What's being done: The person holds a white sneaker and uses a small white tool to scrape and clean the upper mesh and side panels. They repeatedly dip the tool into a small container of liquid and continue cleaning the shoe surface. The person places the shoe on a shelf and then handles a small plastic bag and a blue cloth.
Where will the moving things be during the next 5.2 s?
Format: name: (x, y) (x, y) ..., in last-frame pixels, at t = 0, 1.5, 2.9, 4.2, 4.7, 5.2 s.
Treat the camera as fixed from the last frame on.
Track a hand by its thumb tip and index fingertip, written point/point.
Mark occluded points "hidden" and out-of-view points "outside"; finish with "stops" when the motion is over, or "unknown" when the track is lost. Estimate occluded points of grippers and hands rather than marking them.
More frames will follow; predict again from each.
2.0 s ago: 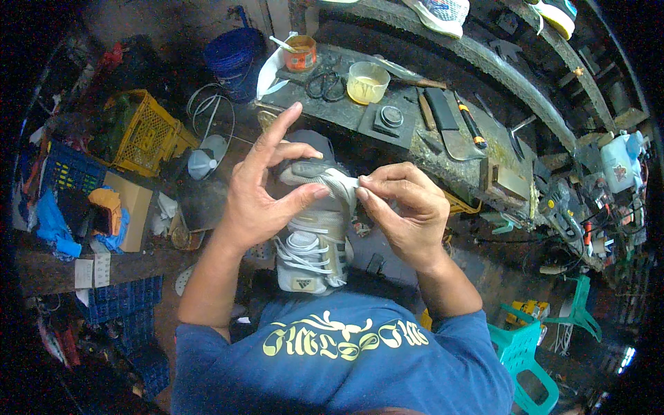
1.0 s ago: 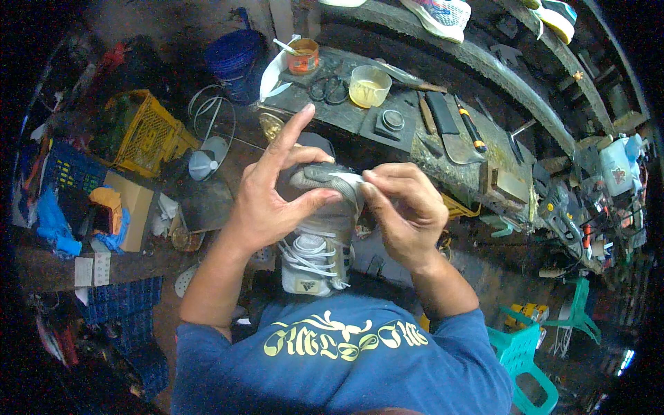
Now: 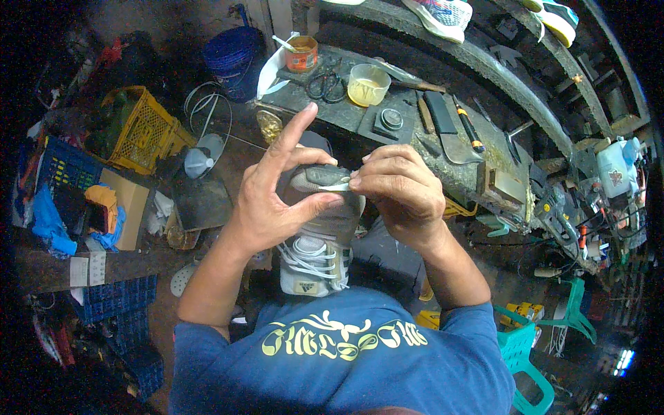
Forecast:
small white-bladed tool: (345, 186) (351, 184) hidden (387, 126) (351, 183) (344, 179)
right hand: (363, 196)/(354, 183) (374, 190)/(363, 184) (375, 73)/(372, 71) (398, 136)/(394, 121) (354, 196)/(364, 183) (352, 200)/(353, 182)

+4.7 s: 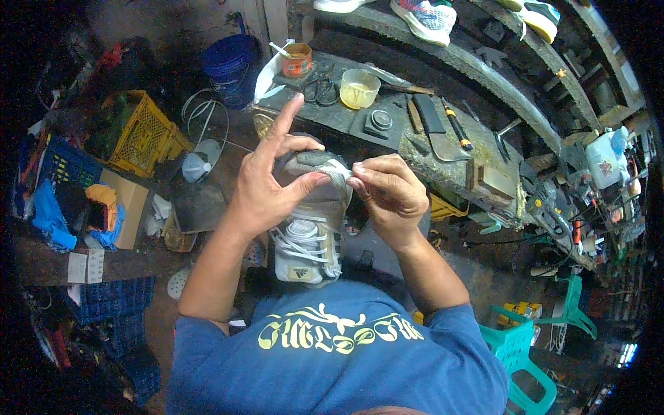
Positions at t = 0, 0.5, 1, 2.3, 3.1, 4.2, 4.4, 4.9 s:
left hand: (327, 178)/(296, 98) (328, 181)/(295, 98) (323, 182)/(286, 99) (319, 182)/(285, 97) (323, 182)/(288, 97) (320, 183)/(280, 97) (323, 185)/(285, 97) (325, 186)/(286, 98)
right hand: (346, 185)/(355, 171) (345, 189)/(345, 171) (353, 192)/(351, 172) (350, 187)/(351, 176) (351, 201)/(341, 171) (362, 197)/(360, 182) (356, 202)/(350, 179) (354, 201)/(349, 179)

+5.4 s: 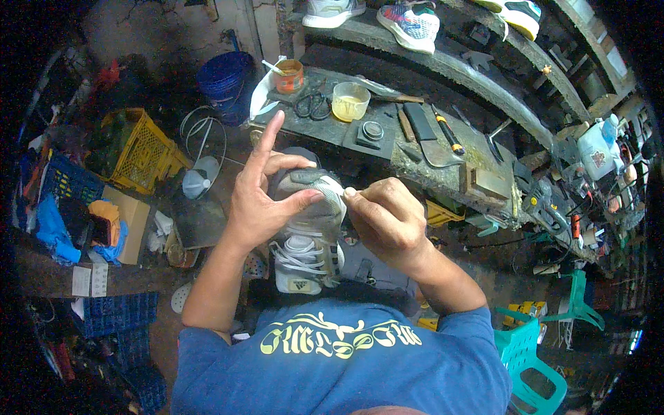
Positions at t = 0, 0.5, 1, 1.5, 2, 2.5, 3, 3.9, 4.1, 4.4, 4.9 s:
small white-bladed tool: (339, 190) (326, 187) (337, 188) (350, 186) (342, 179) (417, 142) (397, 127) (400, 145) stops
left hand: (319, 198)/(276, 115) (325, 198)/(282, 114) (329, 202)/(287, 114) (330, 195)/(288, 110) (329, 197)/(286, 111) (315, 195)/(272, 114) (298, 212)/(236, 120) (307, 196)/(294, 164) (307, 201)/(300, 169) (310, 195)/(308, 167) (307, 195)/(296, 164)
right hand: (355, 216)/(348, 193) (347, 214)/(336, 189) (349, 209)/(344, 191) (359, 205)/(355, 188) (355, 202)/(350, 180) (424, 157)/(425, 149) (401, 132)/(404, 128) (298, 237)/(327, 156) (295, 249)/(327, 167) (302, 259)/(333, 175) (339, 245)/(337, 193)

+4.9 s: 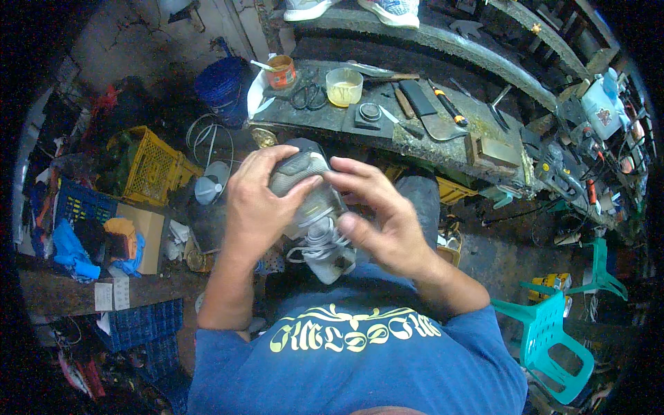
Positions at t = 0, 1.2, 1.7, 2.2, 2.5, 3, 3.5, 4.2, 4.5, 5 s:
white sneaker: (314, 215) (284, 224) (287, 226) (292, 225) (298, 225) (302, 221) (292, 207) (304, 216) (296, 218) (286, 218)
left hand: (306, 180)/(290, 152) (257, 182)/(246, 149) (261, 182)/(249, 150) (277, 189)/(263, 154) (288, 197)/(276, 154) (299, 192)/(286, 156) (272, 150)/(265, 133) (287, 151)/(284, 138) (273, 158)/(269, 140) (269, 170)/(263, 145)
right hand: (338, 225)/(331, 174) (419, 240)/(413, 223) (419, 238)/(409, 219) (424, 214)/(418, 222) (432, 207)/(424, 231) (414, 211)/(409, 223) (401, 215)/(394, 216) (397, 215)/(391, 216) (398, 212)/(394, 213) (416, 131)/(419, 127)

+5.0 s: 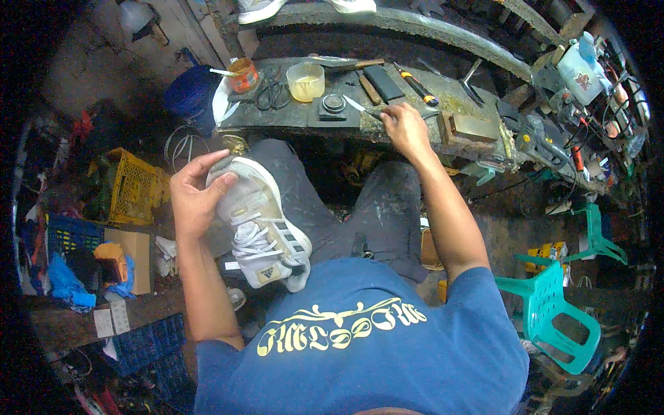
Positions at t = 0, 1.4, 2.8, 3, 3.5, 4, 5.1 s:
white sneaker: (259, 222) (286, 199) stops
small white-bladed tool: (365, 110) (359, 125) hidden hidden (199, 152) (211, 188) hidden
small yellowish plastic bag: (234, 144) (234, 144) (208, 170) (209, 177) (198, 182) (198, 186) (218, 175)
left hand: (235, 178)/(226, 153) (229, 136)/(226, 134) (194, 185)/(208, 179) (188, 183)/(203, 175) (178, 186)/(207, 166) (167, 195)/(206, 162) (198, 178)/(214, 171)
right hand: (384, 117)/(388, 112) (370, 130)/(364, 126) (224, 200)/(226, 194) (228, 146)/(236, 140) (202, 146)/(208, 151) (209, 184)/(215, 180) (212, 155)/(219, 147)

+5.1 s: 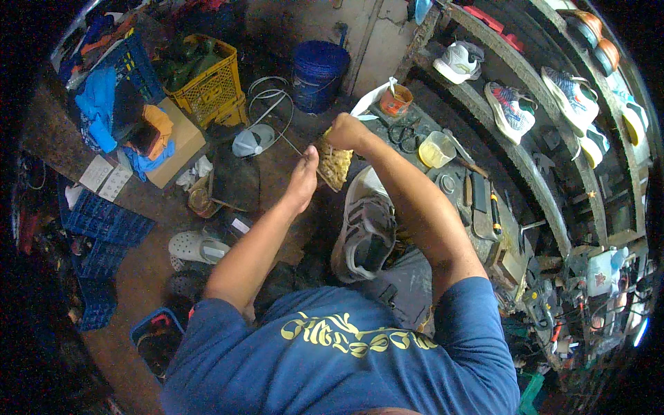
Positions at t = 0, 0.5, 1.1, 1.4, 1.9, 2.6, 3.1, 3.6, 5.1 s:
white sneaker: (364, 225) (364, 225) (364, 225) (364, 225) (353, 228) (358, 239) (362, 241) stops
small white-bladed tool: hidden hidden (413, 168) (420, 210) (424, 228) (416, 219) (413, 217) (409, 212) (437, 219)
small yellowish plastic bag: (333, 161) (327, 160) (372, 150) stops
left hand: (312, 145)/(317, 150) (303, 143)/(320, 150) (265, 141)/(268, 141) (351, 156)/(347, 156) (364, 182)/(372, 154) (390, 206)/(385, 179) (398, 212)/(393, 184) stops
right hand: (327, 136)/(336, 135) (327, 148)/(335, 150) (418, 174)/(416, 176) (425, 215)/(420, 213) (432, 233)/(429, 224) (409, 235)/(424, 227) (407, 230)/(420, 228) (407, 228)/(417, 224) (431, 237)/(444, 231)

